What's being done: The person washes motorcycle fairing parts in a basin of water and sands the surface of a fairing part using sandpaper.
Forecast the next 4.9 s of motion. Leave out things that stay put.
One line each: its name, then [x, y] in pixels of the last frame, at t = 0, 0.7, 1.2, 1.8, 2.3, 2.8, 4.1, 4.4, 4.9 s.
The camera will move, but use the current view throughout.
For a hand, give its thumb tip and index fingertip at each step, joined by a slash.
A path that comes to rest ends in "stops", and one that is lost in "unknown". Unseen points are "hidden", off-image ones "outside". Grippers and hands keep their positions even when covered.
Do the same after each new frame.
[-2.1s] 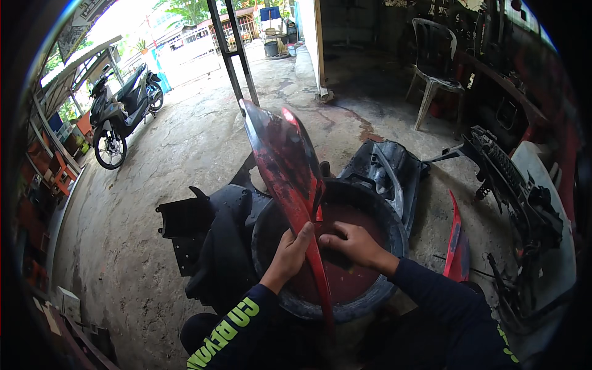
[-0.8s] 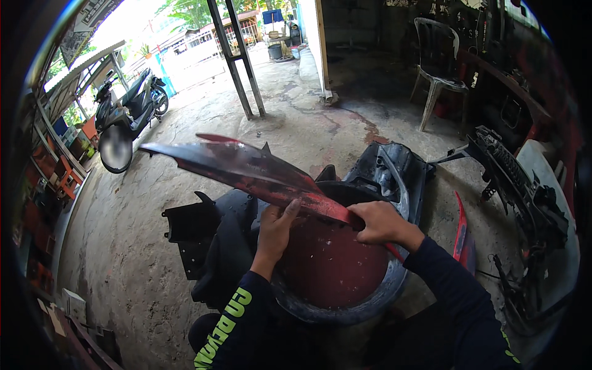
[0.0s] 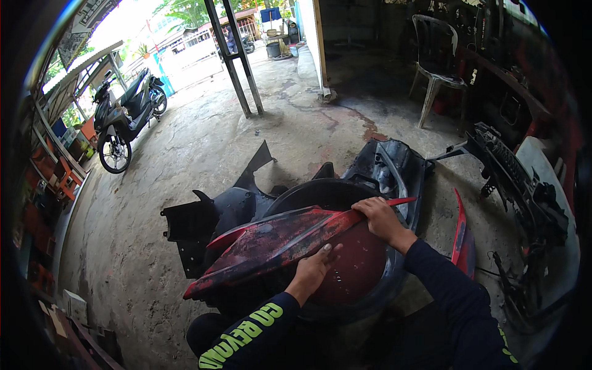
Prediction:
small dark piece of sandpaper: hidden hidden hidden [339, 235] [343, 233] [337, 241] [337, 253] [339, 251] [342, 250]
left hand: [327, 243]/[331, 238] [327, 242]/[333, 238] [287, 229]/[307, 224] [300, 230]/[318, 224] [303, 233]/[320, 224] [299, 236]/[319, 228] [302, 241]/[319, 233] stops
right hand: [367, 213]/[355, 204] [367, 219]/[353, 208] [356, 260]/[352, 255] [336, 221]/[345, 219] [336, 221]/[347, 223] [332, 224]/[347, 224] [334, 228]/[347, 228] stops

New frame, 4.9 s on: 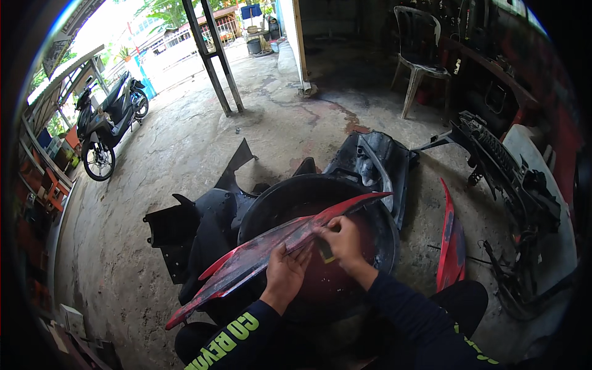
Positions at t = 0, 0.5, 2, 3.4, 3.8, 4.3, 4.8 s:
long red and grey sanded fairing panel: [266, 250] [266, 250] [263, 247] [264, 242] [269, 240] stops
small dark piece of sandpaper: [325, 248] [320, 248] [315, 232] [311, 222] hidden hidden hidden
left hand: [283, 242]/[300, 231] [283, 239]/[300, 230] [289, 236]/[304, 240] [278, 245]/[278, 234] stops
right hand: [317, 225]/[329, 225] [316, 223]/[328, 223] [316, 242]/[315, 215] [316, 239]/[309, 218] [320, 231]/[316, 210] stops

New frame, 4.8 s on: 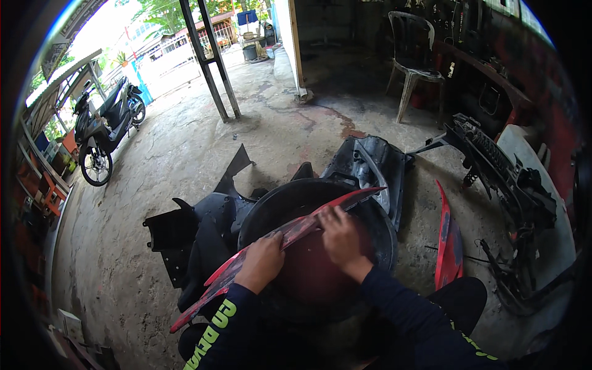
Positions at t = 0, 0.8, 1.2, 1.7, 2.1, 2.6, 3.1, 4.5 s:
right hand: [321, 232]/[317, 212] [327, 225]/[323, 207] [322, 232]/[314, 216] [333, 224]/[328, 207] [337, 220]/[331, 203] [336, 223]/[331, 203] [327, 227]/[319, 208] [333, 225]/[327, 205]

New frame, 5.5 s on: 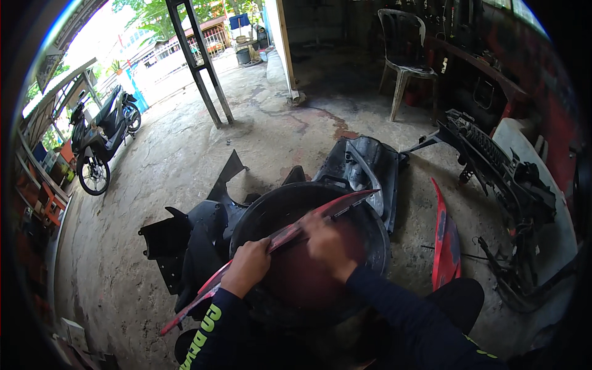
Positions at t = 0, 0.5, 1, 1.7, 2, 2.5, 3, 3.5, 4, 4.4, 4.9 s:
long red and grey sanded fairing panel: [265, 243] [264, 247] [258, 251] [262, 249] [261, 250] [261, 255] [285, 246] [289, 243] [286, 242] [293, 245] [293, 245]
left hand: [267, 252]/[269, 242] [270, 255]/[270, 246] [270, 254]/[272, 245] [274, 254]/[274, 247] [274, 255]/[272, 241] [258, 285]/[251, 249] [295, 268]/[276, 243] [291, 260]/[276, 244] [288, 259]/[274, 244] [294, 264]/[275, 244] [297, 268]/[278, 244]
right hand: [311, 240]/[302, 221] [315, 233]/[307, 217] [302, 248]/[296, 229] [313, 238]/[309, 220] [306, 243]/[300, 224] [326, 238]/[315, 219] [319, 248]/[308, 227] [318, 243]/[306, 222] [312, 251]/[301, 233] [319, 244]/[313, 231] [318, 246]/[308, 238]

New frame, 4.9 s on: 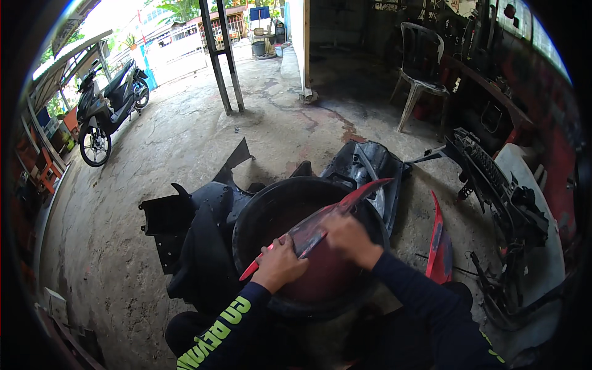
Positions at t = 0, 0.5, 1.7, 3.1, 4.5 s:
left hand: [300, 259]/[282, 234] [304, 264]/[280, 232] [298, 264]/[276, 228] [293, 264]/[272, 229] [290, 263]/[270, 229]
right hand: [322, 240]/[313, 231] [331, 237]/[324, 227] [320, 237]/[315, 222] [322, 232]/[319, 219] [316, 241]/[315, 228]

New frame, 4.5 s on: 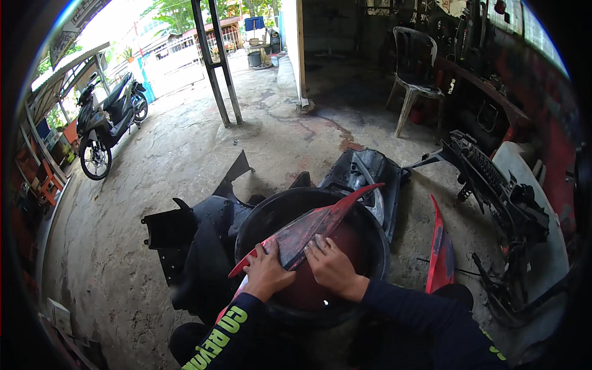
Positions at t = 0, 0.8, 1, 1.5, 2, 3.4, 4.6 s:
long red and grey sanded fairing panel: [290, 241] [291, 241] [289, 241] [292, 239] [293, 241] [280, 234] [267, 231]
small dark piece of sandpaper: hidden hidden hidden hidden hidden [334, 271] [349, 265]
left hand: [294, 272]/[273, 239] [296, 272]/[274, 240] [293, 274]/[272, 240] [296, 271]/[273, 237] [297, 270]/[275, 238] [276, 265]/[266, 225] [274, 267]/[257, 230]
right hand: [319, 250]/[317, 237] [317, 251]/[312, 235] [316, 259]/[307, 244] [316, 252]/[311, 239] [322, 247]/[317, 233] [341, 258]/[338, 258] [349, 251]/[349, 250]

